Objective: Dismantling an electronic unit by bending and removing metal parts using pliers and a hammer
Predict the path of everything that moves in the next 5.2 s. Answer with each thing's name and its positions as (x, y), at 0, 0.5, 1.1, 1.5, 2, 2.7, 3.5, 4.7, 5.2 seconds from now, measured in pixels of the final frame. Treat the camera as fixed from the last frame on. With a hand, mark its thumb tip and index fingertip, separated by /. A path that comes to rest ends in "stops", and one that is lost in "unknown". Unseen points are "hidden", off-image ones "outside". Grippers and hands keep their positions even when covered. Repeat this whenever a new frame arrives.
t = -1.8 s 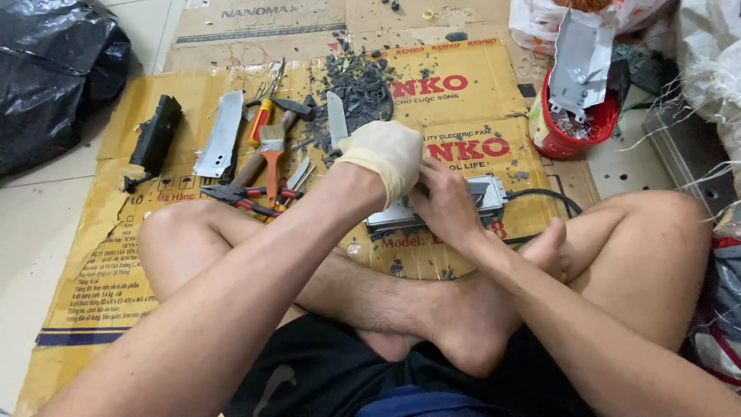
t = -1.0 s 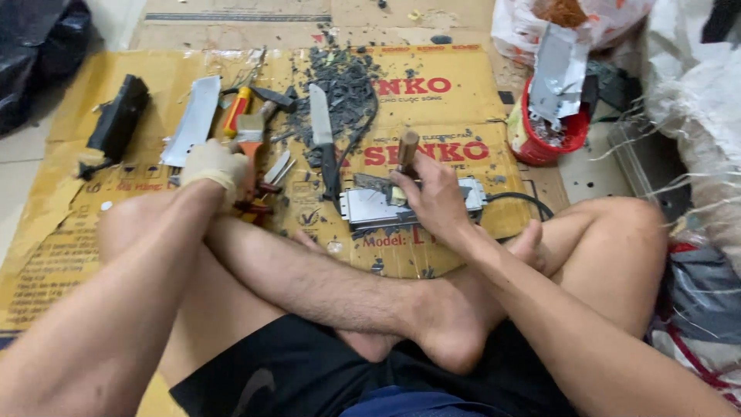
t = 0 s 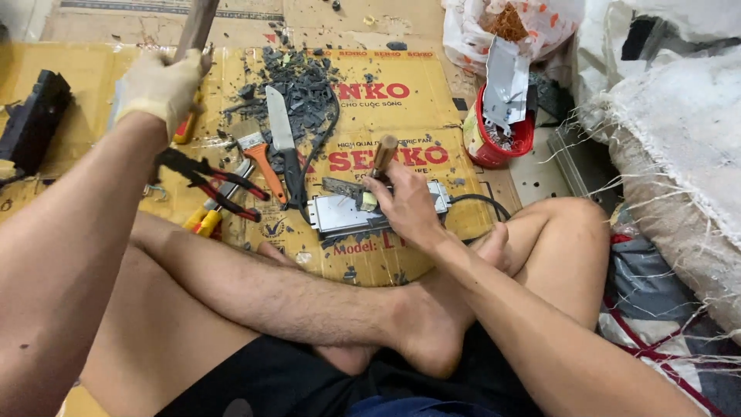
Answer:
wooden-handled hammer: (188, 49) (231, 148) (323, 160) (356, 177) (345, 125) (353, 183) (238, 172) stops
amber-handled screwdriver: (381, 166) (375, 169) (372, 161) hidden hidden hidden (366, 177) hidden (315, 197)
left hand: (199, 57)/(190, 77) (272, 130)/(267, 134) (348, 161)/(338, 178) (374, 182)/(345, 195) (368, 132)/(345, 162) (358, 189)/(338, 200) (397, 120)/(380, 137) (358, 209)/(343, 222) (328, 194)/(327, 198)
right hand: (367, 179)/(371, 178) (364, 178)/(370, 186) (366, 181)/(368, 179) (370, 186)/(370, 185) (373, 191)/(374, 184) (362, 197)/(370, 183) (369, 218)/(387, 199) (373, 216)/(389, 204) (379, 225)/(386, 199)

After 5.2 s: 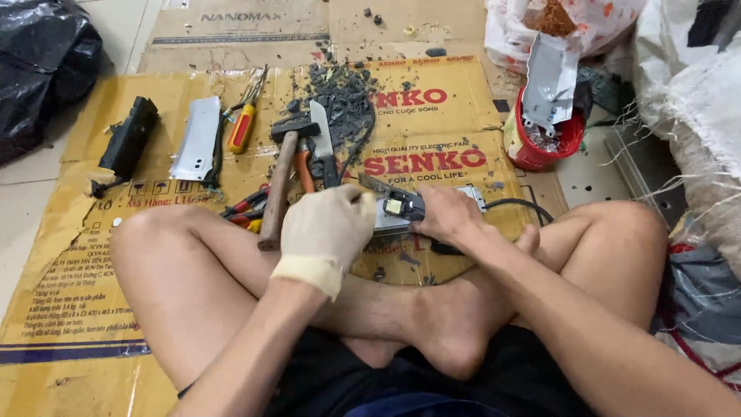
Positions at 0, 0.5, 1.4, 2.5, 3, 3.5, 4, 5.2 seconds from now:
wooden-handled hammer: (279, 182) (279, 182) (279, 182) (279, 182) (270, 167) (238, 166) (229, 164) (229, 164)
amber-handled screwdriver: (354, 199) hidden hidden (377, 189) (346, 183) (364, 201) stops
red and black pliers: (244, 208) (244, 208) (244, 208) (244, 208) (260, 200) (275, 192) (289, 184) (280, 186)
circuit board with black potting: (398, 199) (405, 196) (418, 189) (419, 194) (436, 177) (439, 178) (438, 177) (448, 167)
left hand: (365, 195)/(365, 200) (414, 191)/(405, 197) (344, 224)/(344, 223) (372, 206)/(361, 216) (317, 183)/(312, 185) (291, 175)/(288, 175) (297, 209)/(272, 183) (313, 217)/(267, 197)
right hand: (415, 226)/(423, 201) (405, 220)/(424, 201) (421, 220)/(435, 194) (410, 219)/(431, 211) (419, 200)/(448, 201) (423, 198)/(448, 200) (422, 199)/(449, 203) (432, 180)/(453, 191)

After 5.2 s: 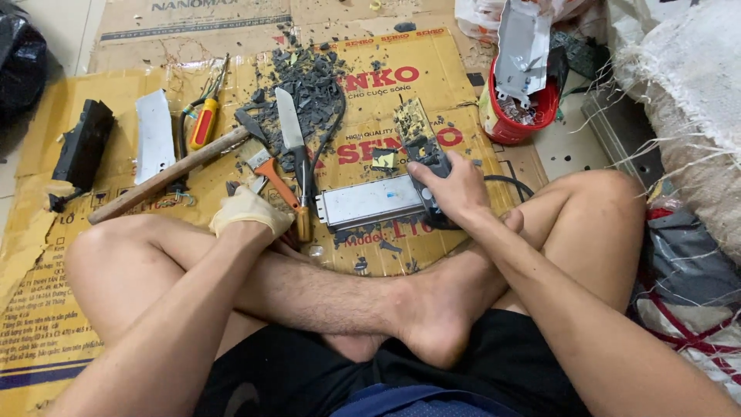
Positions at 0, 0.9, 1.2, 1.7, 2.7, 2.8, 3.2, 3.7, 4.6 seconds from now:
red and black pliers: (235, 191) (318, 170) (389, 222) (387, 206) (379, 208) (378, 205) (371, 209) (399, 168) (239, 156)
circuit board with black potting: (424, 153) (424, 148) (416, 152) (406, 163) (403, 172) (400, 174) (400, 163) (450, 147) (458, 121)
left hand: (290, 214)/(241, 198) (345, 186)/(338, 171) (401, 223)/(402, 220) (395, 194)/(398, 198) (385, 196)/(390, 202) (381, 196)/(384, 198) (386, 177)/(391, 193) (396, 116)/(401, 134) (252, 170)/(235, 175)
right hand: (407, 168)/(432, 177) (408, 165)/(436, 171) (409, 176)/(430, 170) (404, 182)/(425, 164) (398, 184)/(417, 170) (396, 188)/(412, 174) (398, 158)/(416, 161) (470, 128)/(452, 145) (459, 141)/(472, 128)

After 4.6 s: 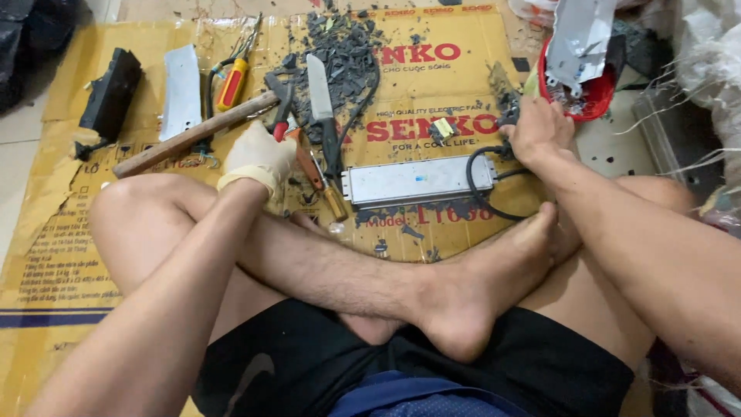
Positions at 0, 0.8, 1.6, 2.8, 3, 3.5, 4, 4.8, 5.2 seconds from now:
red and black pliers: (280, 125) (292, 148) (282, 144) (269, 161) stops
orange-handled paintbrush: (300, 148) (300, 148) (300, 148) (341, 134) (410, 209) (386, 149) (296, 117) (316, 132) (319, 133)
circuit board with black potting: (509, 107) (506, 120) (526, 120) stops
silver power supply unit with cables: (418, 182) (418, 182) (471, 137) (476, 128) stops
left hand: (290, 141)/(271, 144) (303, 166)/(284, 162) (298, 168)/(271, 156) (313, 159)/(316, 162) (383, 208)/(382, 213) (361, 157)/(357, 162) (293, 134)/(306, 144) (319, 159)/(326, 161) (319, 158)/(326, 163)
right hand: (506, 128)/(522, 115) (511, 153)/(517, 128) (462, 155)/(470, 120) (425, 198)/(434, 201) (459, 169)/(470, 164) (481, 157)/(483, 160) (403, 168)/(403, 167) (374, 122)/(376, 122) (371, 138)/(374, 137)

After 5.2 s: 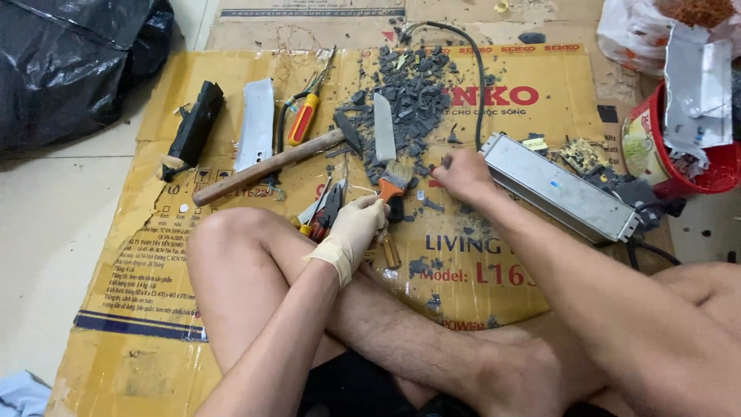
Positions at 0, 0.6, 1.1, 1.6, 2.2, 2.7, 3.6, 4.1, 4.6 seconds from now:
orange-handled paintbrush: (390, 189) (396, 186) (401, 188) (416, 195) (429, 254) (480, 280) (438, 227) (415, 177) (352, 153)
left hand: (383, 202)/(389, 204) (387, 203)/(388, 203) (392, 202)/(390, 201) (396, 212)/(405, 210) (405, 243)/(398, 240) (459, 274)/(451, 270) (414, 229)/(405, 228) (394, 183)/(394, 183) (342, 166)/(343, 167)
right hand: (436, 175)/(439, 172) (529, 183)/(520, 185) (655, 162)/(633, 152) (730, 180)/(715, 170) (605, 192)/(597, 184) (591, 208)/(583, 202) (592, 207)/(584, 204) (586, 209)/(580, 206) (536, 194)/(554, 163)

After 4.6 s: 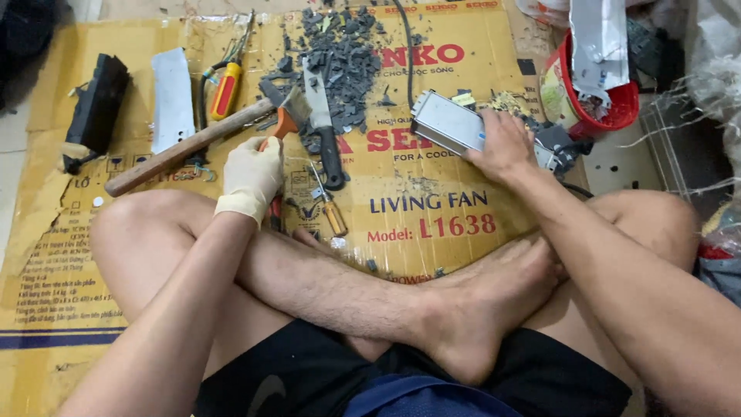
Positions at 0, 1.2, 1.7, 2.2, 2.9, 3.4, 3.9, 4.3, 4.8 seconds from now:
orange-handled paintbrush: (284, 124) (273, 139) stops
silver power supply unit with cables: (482, 134) (473, 164) stops
small yellow and black transformer: (463, 100) (411, 186) (402, 196) (397, 198) (395, 196) (401, 186) (404, 186) (403, 190) (436, 156)
left hand: (275, 139)/(277, 141) (406, 194)/(396, 184) (392, 189)/(394, 185) (381, 189)/(386, 188) (389, 181)/(386, 181) (369, 187)/(375, 184) (388, 183)/(388, 192) (384, 186)/(388, 198) (345, 139)/(340, 131)
right hand: (468, 149)/(481, 119) (401, 190)/(405, 172) (396, 208)/(396, 181) (397, 208)/(397, 182) (394, 208)/(393, 181) (397, 196)/(402, 169) (398, 192)/(403, 176) (405, 186)/(400, 185) (436, 155)/(433, 147)

